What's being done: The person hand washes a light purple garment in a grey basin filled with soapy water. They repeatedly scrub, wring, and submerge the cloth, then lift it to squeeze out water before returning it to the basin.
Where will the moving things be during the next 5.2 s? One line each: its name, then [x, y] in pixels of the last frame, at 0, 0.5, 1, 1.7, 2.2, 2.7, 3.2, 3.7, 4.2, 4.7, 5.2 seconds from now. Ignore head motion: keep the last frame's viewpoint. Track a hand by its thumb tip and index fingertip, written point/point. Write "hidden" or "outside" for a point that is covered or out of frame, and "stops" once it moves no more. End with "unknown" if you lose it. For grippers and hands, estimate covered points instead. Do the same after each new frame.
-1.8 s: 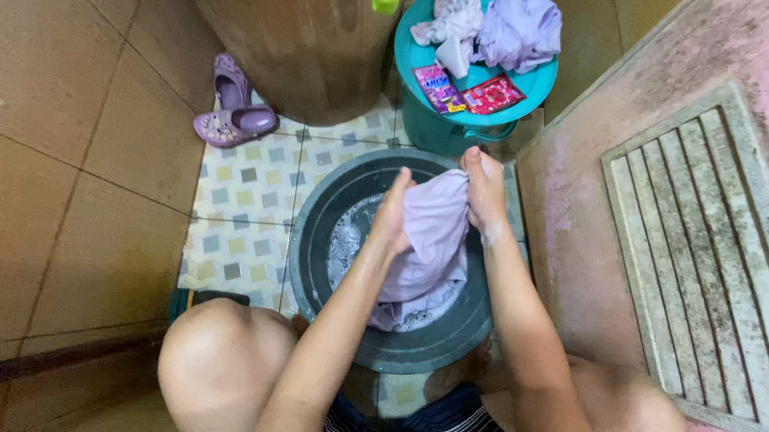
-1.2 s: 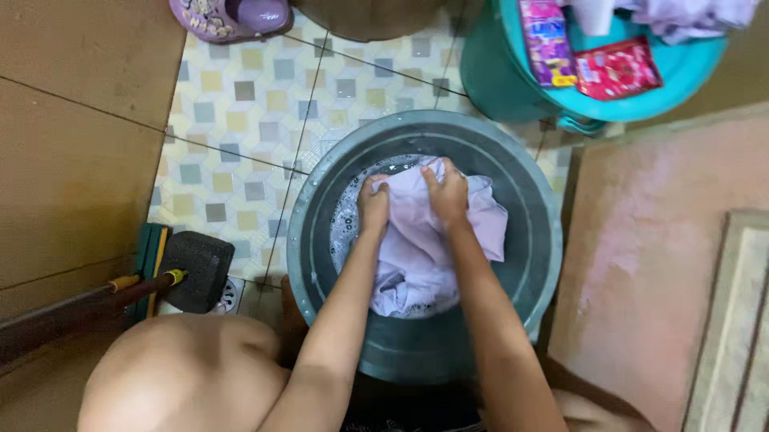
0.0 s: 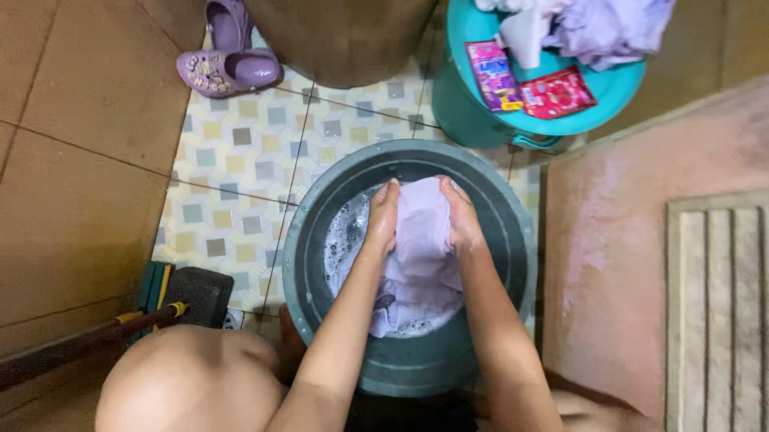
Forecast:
light purple garment: [421, 252] [431, 294] [435, 305] [429, 312] [423, 316] [442, 309] [445, 311] [454, 314] [482, 283] [481, 310] [478, 307]
left hand: [395, 180]/[410, 184] [401, 183]/[406, 206] [404, 204]/[412, 223] [430, 227]/[442, 242] [424, 223]/[427, 242] [416, 217]/[419, 233] [416, 208]/[405, 236] [497, 151]/[505, 177] [539, 121]/[548, 137] [523, 141]/[528, 177] [508, 142]/[524, 161]
right hand: [445, 179]/[432, 179] [410, 255]/[418, 249] [389, 287]/[402, 289] [440, 247]/[441, 259] [421, 267]/[424, 267] [399, 287]/[393, 282] [383, 294]/[399, 303] [523, 176]/[512, 188] [584, 147]/[568, 152] [574, 155]/[556, 162] [559, 162]/[541, 174]

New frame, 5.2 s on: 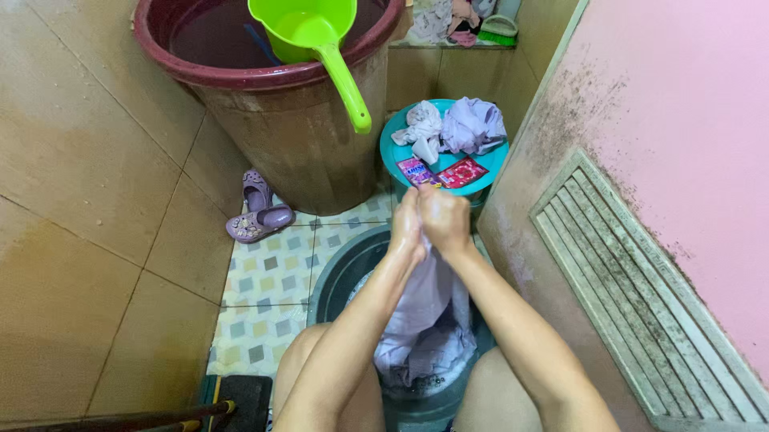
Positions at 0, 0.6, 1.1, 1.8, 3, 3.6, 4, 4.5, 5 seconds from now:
light purple garment: [423, 306] [414, 308] [417, 305] [419, 295] [418, 298] [414, 305] [420, 304] [417, 309] [420, 290]
left hand: [412, 194]/[424, 201] [398, 186]/[401, 203] [410, 189]/[416, 204] [396, 166]/[404, 193] [417, 182]/[427, 203] [408, 188]/[420, 197] [427, 186]/[430, 205] [409, 192]/[424, 197] [418, 178]/[421, 209]
right hand: [420, 188]/[420, 200] [404, 210]/[402, 214] [418, 199]/[419, 197] [412, 203]/[421, 202] [430, 180]/[427, 180] [408, 206]/[411, 208] [417, 207]/[418, 204] [410, 218]/[411, 221] [423, 221]/[427, 215]

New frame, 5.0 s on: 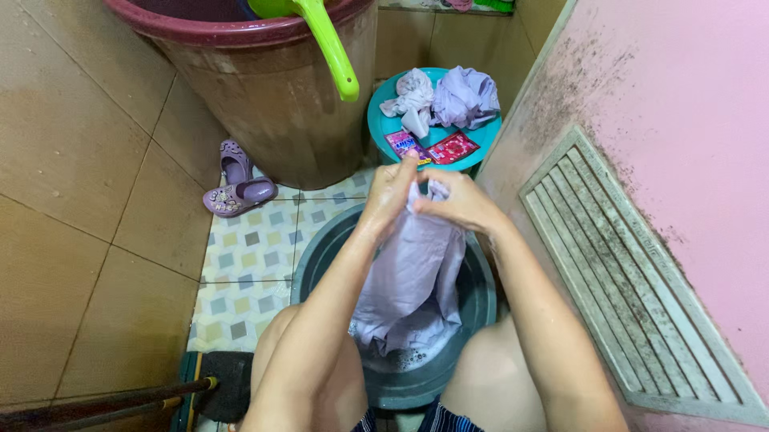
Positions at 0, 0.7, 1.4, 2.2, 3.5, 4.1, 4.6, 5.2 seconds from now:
light purple garment: [411, 270] [431, 244] [410, 285] [408, 282] [418, 259] [420, 241] [429, 232] [411, 285]
left hand: [411, 152]/[413, 186] [428, 167]/[433, 173] [405, 167]/[413, 174] [407, 166]/[420, 170] [432, 150]/[439, 178] [429, 179]/[420, 194] [418, 159]/[428, 158] [403, 165]/[414, 167]
right hand: [415, 199]/[419, 192] [484, 133]/[480, 139] [394, 198]/[399, 197] [395, 192]/[400, 194] [444, 148]/[438, 160] [478, 139]/[472, 153] [481, 129]/[482, 122] [394, 208]/[387, 204]

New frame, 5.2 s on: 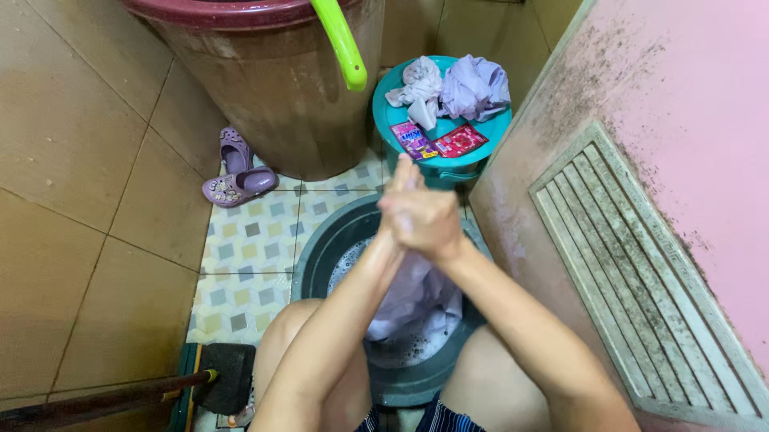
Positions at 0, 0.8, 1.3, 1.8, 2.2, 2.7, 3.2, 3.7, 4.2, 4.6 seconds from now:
light purple garment: [415, 288] [418, 283] [413, 284] [409, 290] [422, 252] [413, 269] [410, 286] [409, 283] [411, 274] [412, 282]
left hand: [407, 163]/[418, 165] [413, 158]/[425, 166] [401, 161]/[414, 170] [401, 161]/[411, 176] [411, 151]/[431, 167] [376, 152]/[388, 181] [392, 158]/[401, 183] [394, 158]/[399, 184] [409, 158]/[408, 186] [404, 161]/[408, 178]
right hand: [398, 210]/[391, 205] [408, 179]/[414, 186] [403, 192]/[407, 198] [395, 204]/[399, 207] [475, 125]/[462, 146] [417, 164]/[420, 176] [384, 196]/[392, 203] [393, 192]/[398, 199] [411, 169]/[411, 172] [404, 189]/[404, 188]

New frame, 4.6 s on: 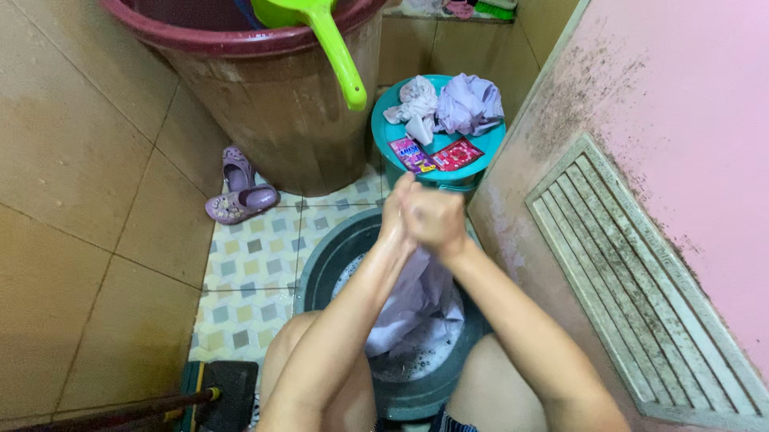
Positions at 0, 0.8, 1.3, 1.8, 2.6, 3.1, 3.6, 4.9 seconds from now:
light purple garment: [413, 294] [422, 267] [412, 301] [420, 269] [438, 243] [425, 266] [412, 297] [408, 299]
left hand: [405, 176]/[409, 192] [408, 158]/[418, 175] [402, 172]/[415, 186] [419, 157]/[424, 192] [435, 171]/[435, 168] [412, 164]/[425, 172] [404, 170]/[412, 182] [410, 172]/[421, 181]
right hand: [405, 202]/[405, 202] [455, 152]/[445, 166] [399, 206]/[403, 213] [434, 186]/[429, 181] [519, 130]/[500, 139] [446, 162]/[448, 168] [388, 216]/[393, 219] [392, 218]/[408, 230]

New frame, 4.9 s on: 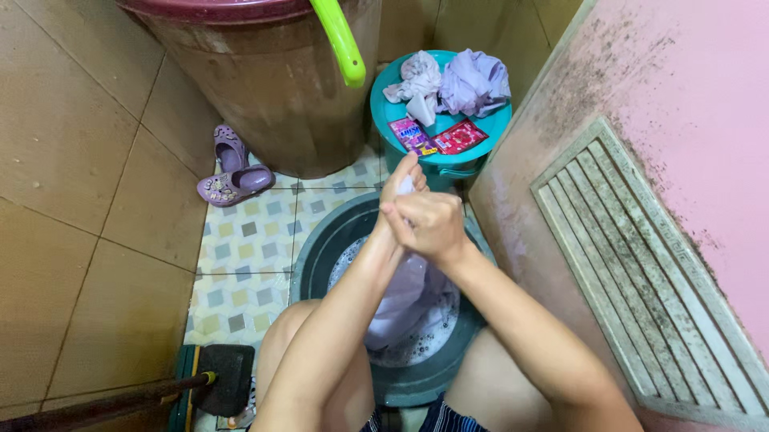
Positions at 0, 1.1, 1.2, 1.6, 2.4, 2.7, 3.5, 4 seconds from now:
light purple garment: [406, 288] [419, 267] [421, 259] [420, 249] [422, 252] [418, 262] [416, 240] [400, 286]
left hand: [407, 154]/[418, 164] [436, 157]/[457, 167] [432, 151]/[453, 167] [419, 142]/[434, 157] [397, 143]/[414, 145] [403, 157]/[424, 168] [400, 181]/[402, 174] [374, 244]/[367, 244]
right hand: [388, 204]/[406, 217] [445, 134]/[450, 146] [455, 127]/[455, 150] [441, 170]/[444, 169] [426, 169]/[437, 170] [411, 168]/[419, 179] [434, 174]/[426, 173] [400, 236]/[411, 238]

